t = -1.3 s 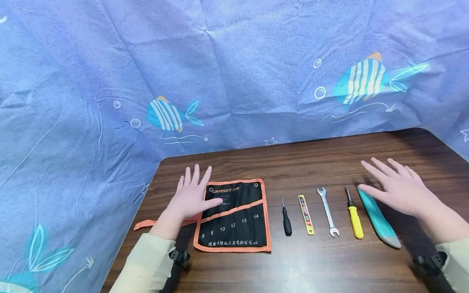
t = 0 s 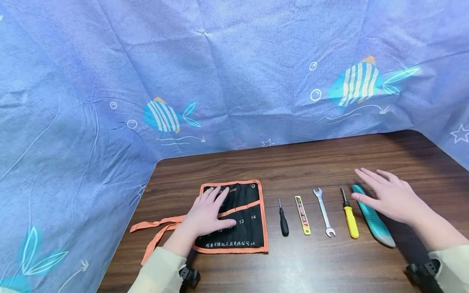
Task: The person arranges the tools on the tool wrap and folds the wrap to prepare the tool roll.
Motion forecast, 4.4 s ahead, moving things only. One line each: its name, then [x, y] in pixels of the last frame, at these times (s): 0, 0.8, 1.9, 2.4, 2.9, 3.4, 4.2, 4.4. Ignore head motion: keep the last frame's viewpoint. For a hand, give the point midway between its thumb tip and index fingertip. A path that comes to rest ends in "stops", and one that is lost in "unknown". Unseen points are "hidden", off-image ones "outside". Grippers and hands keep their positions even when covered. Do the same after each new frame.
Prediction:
left hand: [232, 205] [236, 217] [230, 214] [232, 218] [227, 219] [221, 218] [234, 231] [236, 234]

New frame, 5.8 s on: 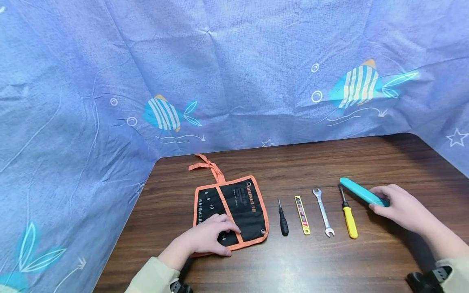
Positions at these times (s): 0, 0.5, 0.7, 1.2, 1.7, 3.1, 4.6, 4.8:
teal utility knife: [366, 195] [344, 193] [336, 192] [312, 197] [296, 206] [261, 231] [252, 236] [250, 236]
right hand: [372, 200] [351, 197] [343, 197] [320, 202] [304, 209] [265, 234] [272, 235] [269, 235]

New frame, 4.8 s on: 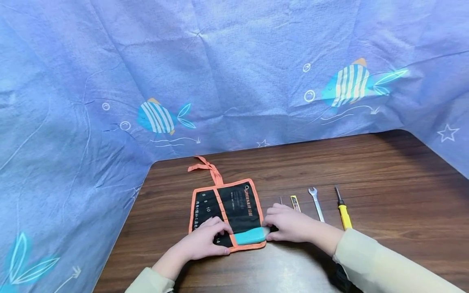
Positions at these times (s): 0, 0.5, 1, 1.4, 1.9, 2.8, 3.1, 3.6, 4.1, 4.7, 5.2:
yellow-handled screwdriver: [344, 214] [344, 214] [344, 214] [344, 214] [344, 214] [344, 214] [344, 214] [344, 214] [351, 213] [357, 216] [359, 215]
right hand: [265, 236] [261, 237] [247, 241] [243, 242] [246, 236] [288, 208] [302, 206] [327, 207] [336, 213] [347, 217] [356, 218]

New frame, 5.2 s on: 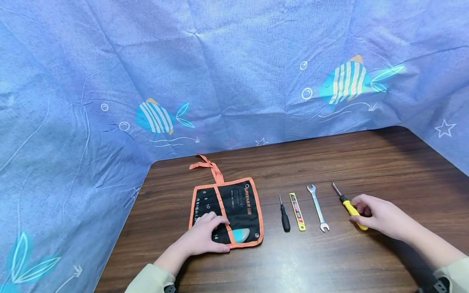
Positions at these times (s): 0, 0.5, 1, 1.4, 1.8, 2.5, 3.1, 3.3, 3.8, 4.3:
yellow-handled screwdriver: [352, 210] [344, 204] [328, 196] [308, 197] [286, 200] [260, 216] [250, 218] stops
right hand: [354, 214] [355, 211] [343, 202] [320, 203] [297, 207] [269, 223] [259, 224] [259, 223] stops

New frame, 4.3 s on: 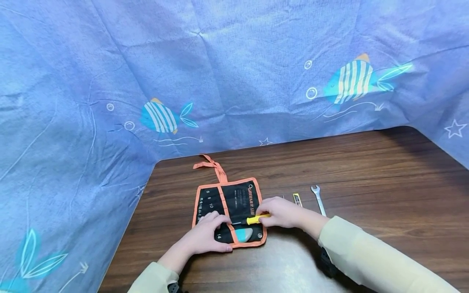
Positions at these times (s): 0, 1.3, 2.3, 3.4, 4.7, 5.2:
yellow-handled screwdriver: [255, 220] [256, 221] [247, 220] [242, 220] [237, 220] [237, 220]
right hand: [259, 222] [272, 223] [263, 221] [256, 220] [249, 221] [253, 222]

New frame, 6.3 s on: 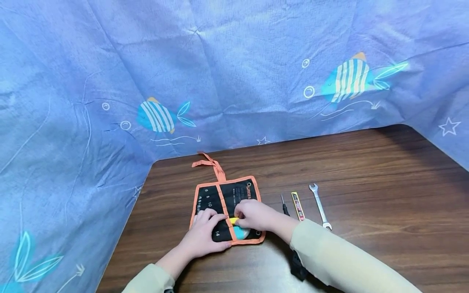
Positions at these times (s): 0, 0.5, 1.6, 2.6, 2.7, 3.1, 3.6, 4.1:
left hand: [230, 232] [231, 223] [231, 219] stops
right hand: [236, 221] [260, 207] [320, 216] [330, 220] [330, 219] [329, 216] stops

